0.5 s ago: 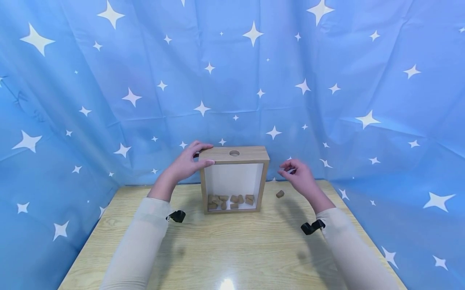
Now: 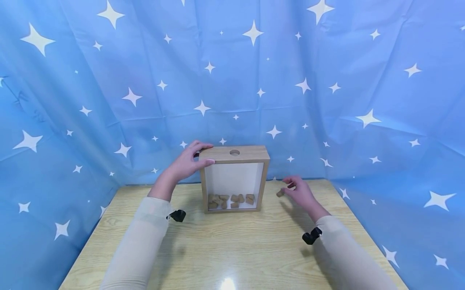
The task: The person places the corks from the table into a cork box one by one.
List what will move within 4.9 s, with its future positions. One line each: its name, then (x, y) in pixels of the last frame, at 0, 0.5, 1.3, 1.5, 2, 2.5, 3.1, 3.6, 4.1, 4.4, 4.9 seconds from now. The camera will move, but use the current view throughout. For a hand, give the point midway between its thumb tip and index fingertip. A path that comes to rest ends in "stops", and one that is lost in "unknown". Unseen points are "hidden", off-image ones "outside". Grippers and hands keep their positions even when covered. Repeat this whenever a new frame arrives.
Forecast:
small brown cork: (280, 193) (280, 193) (280, 193) (280, 194) (282, 193) (285, 184) (285, 178) (284, 173) (283, 166) (283, 162) (280, 154)
right hand: (287, 186) (288, 192) (286, 192) (286, 194) (287, 195) (290, 185) (289, 179) (289, 175) (291, 170) (291, 166) (288, 156)

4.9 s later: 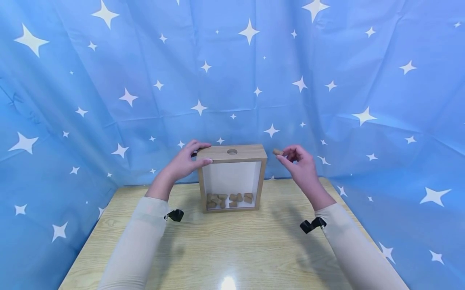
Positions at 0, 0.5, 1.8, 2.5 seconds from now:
small brown cork: (277, 152) (266, 148) (235, 147) (232, 170)
right hand: (286, 155) (275, 150) (243, 146) (242, 150)

